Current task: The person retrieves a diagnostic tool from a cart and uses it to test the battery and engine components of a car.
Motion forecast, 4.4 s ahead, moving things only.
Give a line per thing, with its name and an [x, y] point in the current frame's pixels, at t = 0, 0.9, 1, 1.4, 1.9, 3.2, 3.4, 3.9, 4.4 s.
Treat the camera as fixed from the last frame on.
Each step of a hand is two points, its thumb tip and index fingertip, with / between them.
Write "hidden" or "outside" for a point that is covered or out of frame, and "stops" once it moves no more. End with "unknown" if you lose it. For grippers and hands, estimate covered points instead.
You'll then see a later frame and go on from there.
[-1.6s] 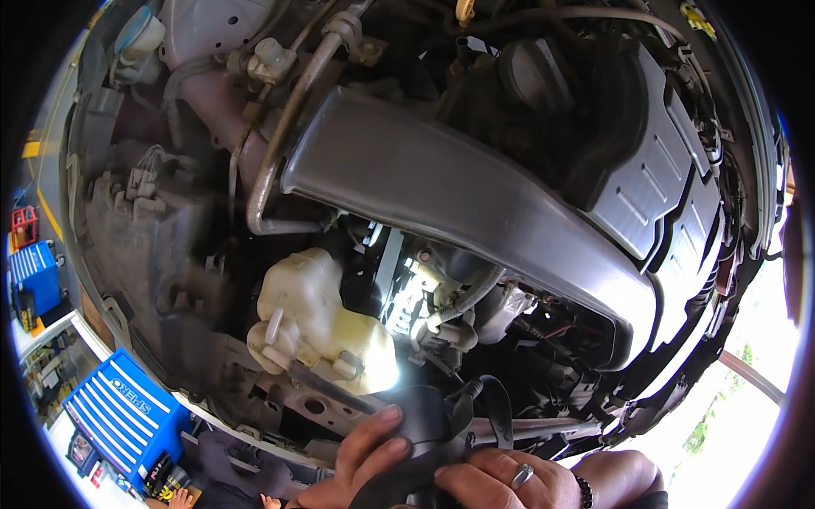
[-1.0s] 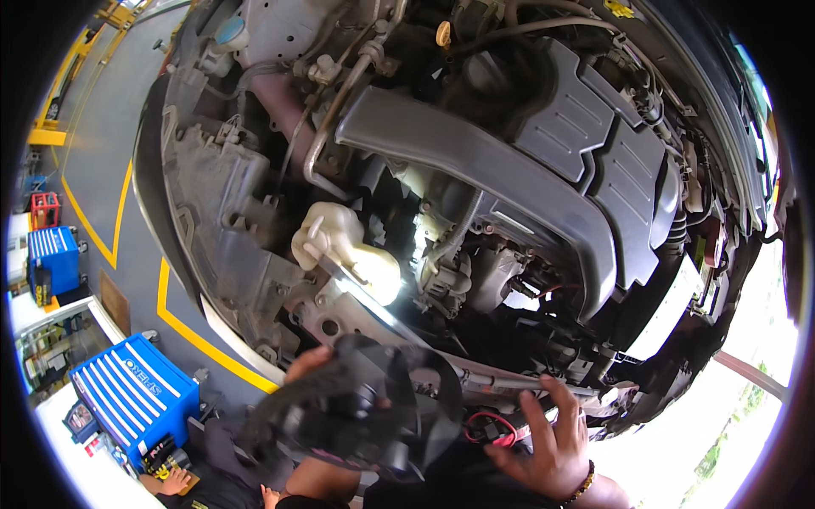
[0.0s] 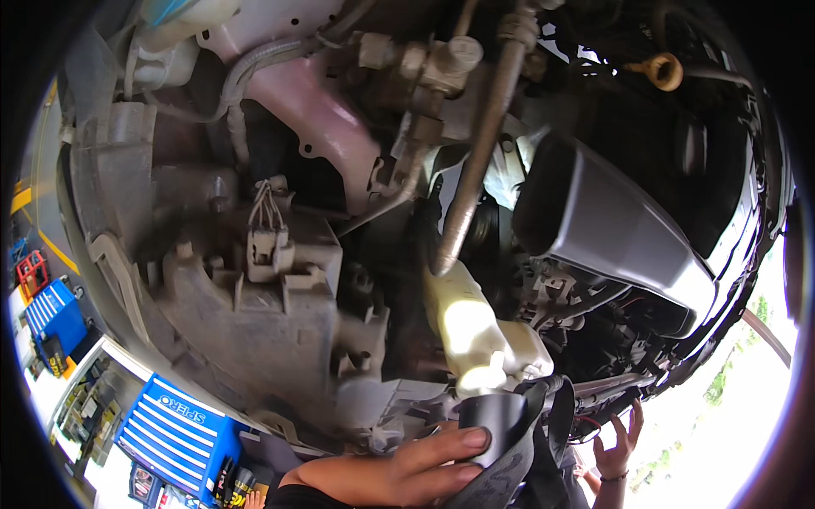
black flashlight with strap: [503, 458] [496, 455] [496, 455] [498, 450] [505, 456] [724, 420] [756, 372] hidden hidden
left hand: [463, 482]/[478, 456] [451, 489]/[478, 465] [454, 492]/[482, 465] [457, 498]/[488, 463] [490, 497]/[522, 456] [712, 412]/[728, 403] [739, 368]/[751, 353] [748, 226]/[761, 207] [746, 207]/[742, 203]
right hand: [597, 436]/[613, 416] [607, 423]/[628, 403] [606, 424]/[626, 403] [607, 421]/[627, 401] [608, 417]/[628, 399] [709, 436]/[740, 432] unknown

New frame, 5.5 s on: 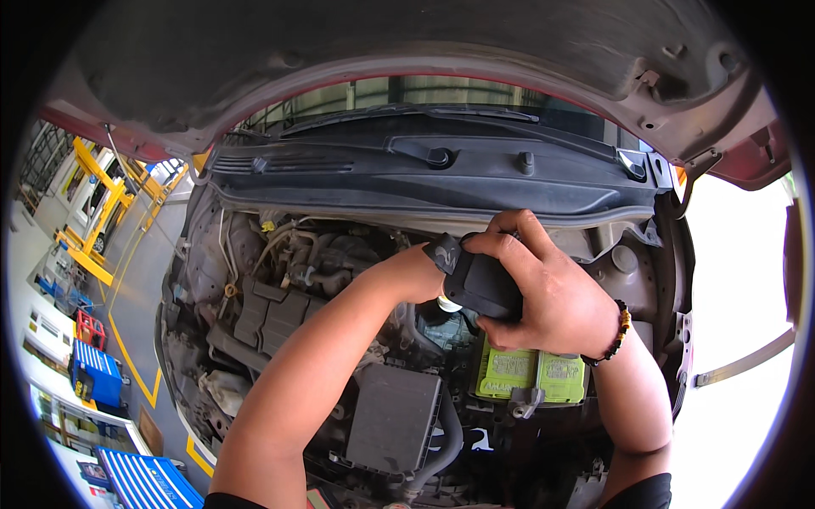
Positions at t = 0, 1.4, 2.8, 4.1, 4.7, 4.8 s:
black flashlight with strap: [481, 280] [593, 352] outside outside outside outside
left hand: [460, 278]/[470, 265] [479, 267]/[473, 241] outside outside outside/[249, 501] outside/[243, 487]
right hand: [495, 320]/[475, 245] [606, 417]/[650, 321] outside outside outside outside

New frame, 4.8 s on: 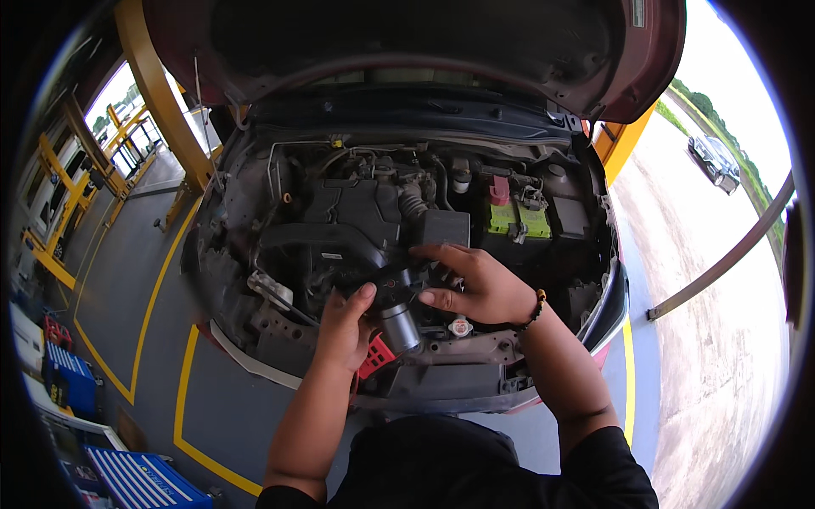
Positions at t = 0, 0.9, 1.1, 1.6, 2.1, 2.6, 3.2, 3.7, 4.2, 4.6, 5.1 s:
black flashlight with strap: [392, 303] [410, 388] [482, 342] [558, 221] [574, 207] [583, 206] stops
red battery terminal cover: [499, 190] [499, 190] [499, 190] [499, 190] [490, 190] [492, 193] [496, 187] [484, 203] [484, 199] stops
left hand: [370, 285]/[373, 266] [399, 361]/[409, 350] [437, 364]/[441, 344] [501, 362]/[495, 350] [491, 213]/[480, 187] [489, 213]/[480, 185] [478, 209]/[479, 189] [489, 197]/[479, 191] [488, 198]/[473, 195] [489, 193]/[476, 192] [490, 193]/[472, 186]
right hand: [426, 300]/[419, 246] [413, 417]/[436, 349] [492, 361]/[513, 306] [573, 196]/[574, 206] [578, 211]/[584, 192] [603, 284]/[602, 266] [600, 280]/[598, 260] [598, 283]/[595, 262] [602, 291]/[601, 274] [606, 294]/[600, 275] [593, 282]/[588, 263]

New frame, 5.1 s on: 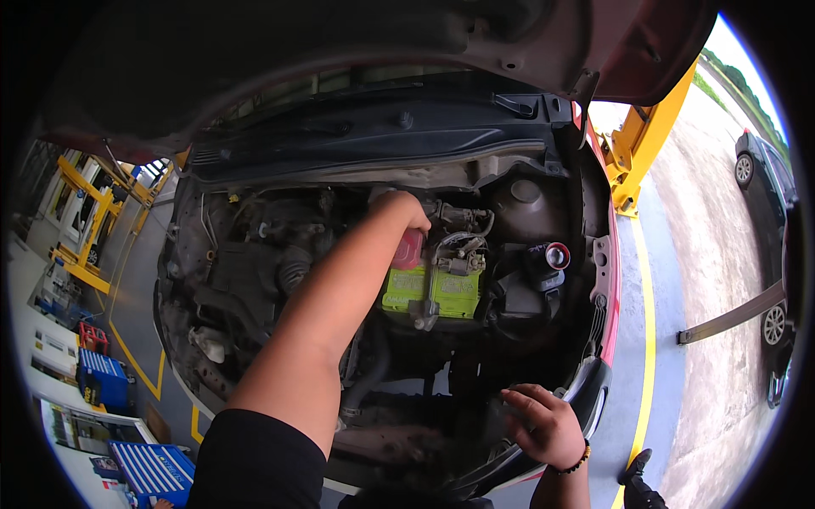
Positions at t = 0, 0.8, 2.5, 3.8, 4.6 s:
red battery tester: [254, 437] [254, 437] [254, 437] [59, 366] [145, 350]
left hand: [424, 229]/[404, 218] [423, 232]/[405, 224] [271, 344]/[260, 328] unknown
right hand: [512, 420]/[508, 393] [520, 426]/[519, 403] [383, 254]/[383, 231] [224, 447]/[217, 432] [488, 384]/[497, 362]

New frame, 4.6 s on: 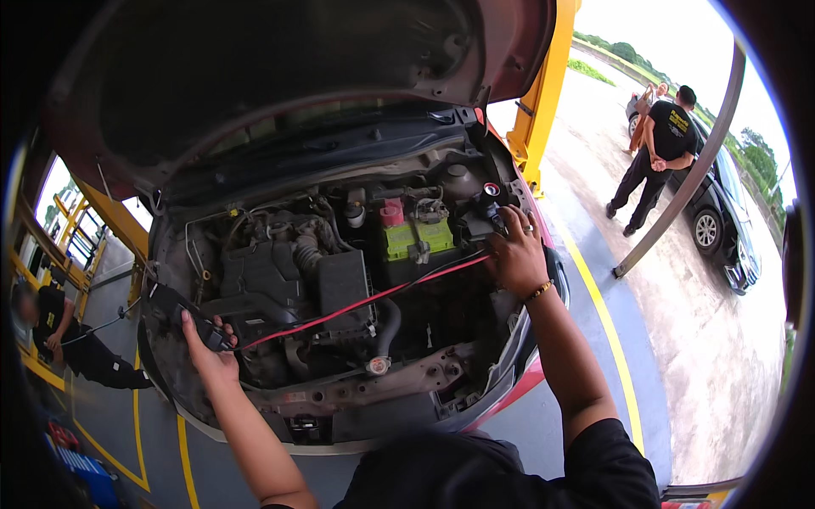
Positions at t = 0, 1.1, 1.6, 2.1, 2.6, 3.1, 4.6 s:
red battery tester: [189, 321] [436, 370] [443, 374] [447, 403] [437, 406] stops
red tester clamp: [499, 248] [466, 243] [468, 229] [461, 222] [449, 222] [387, 243] [376, 234]
black tester clamp: hidden [464, 236] [471, 228] [466, 217] [457, 209] [455, 206] [403, 186]
left hand: [180, 313]/[203, 311] [435, 364]/[409, 342] [433, 364]/[418, 347] [429, 405]/[413, 383] [442, 223]/[449, 224] [391, 240]/[388, 235] [382, 243]/[373, 231]
right hand: [490, 249]/[489, 230] [462, 255]/[461, 244] [496, 240]/[474, 232] [468, 230]/[464, 214] [465, 228]/[464, 216] [451, 230]/[449, 211] [412, 221]/[400, 192]

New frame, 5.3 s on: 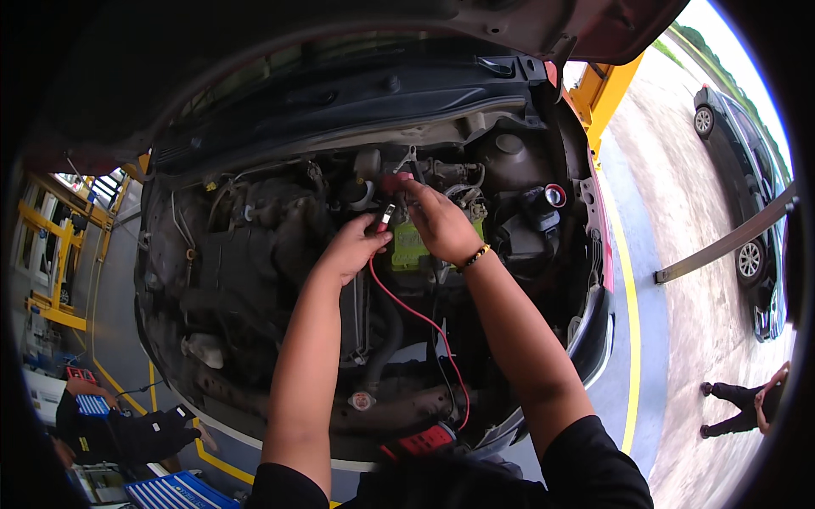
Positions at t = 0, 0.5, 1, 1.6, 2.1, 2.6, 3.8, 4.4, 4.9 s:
red battery tester: [420, 442] [420, 442] [420, 442] [420, 442] [431, 434] [422, 392] [444, 386] [426, 385] [413, 329]
red battery terminal cover: [396, 183] [396, 182] [397, 180] [406, 199] stops
black tester clamp: [413, 167] [411, 164] [414, 162] [513, 216] [501, 230] [504, 203] [474, 193] [467, 196] [467, 196]
left hand: [388, 235]/[388, 227] [378, 232]/[378, 230] [386, 221]/[381, 199] [399, 228]/[381, 187] [434, 452]/[415, 401] [428, 413]/[430, 379] [403, 377]/[447, 363] [376, 348]/[425, 352] [405, 349]/[397, 309]
right hand: [414, 212]/[408, 180] [418, 209]/[410, 177] [422, 201]/[415, 168] [503, 226]/[526, 212] [492, 242]/[522, 227] [503, 206]/[500, 189] [482, 199]/[475, 179] [461, 387]/[439, 336] [414, 357]/[423, 303]

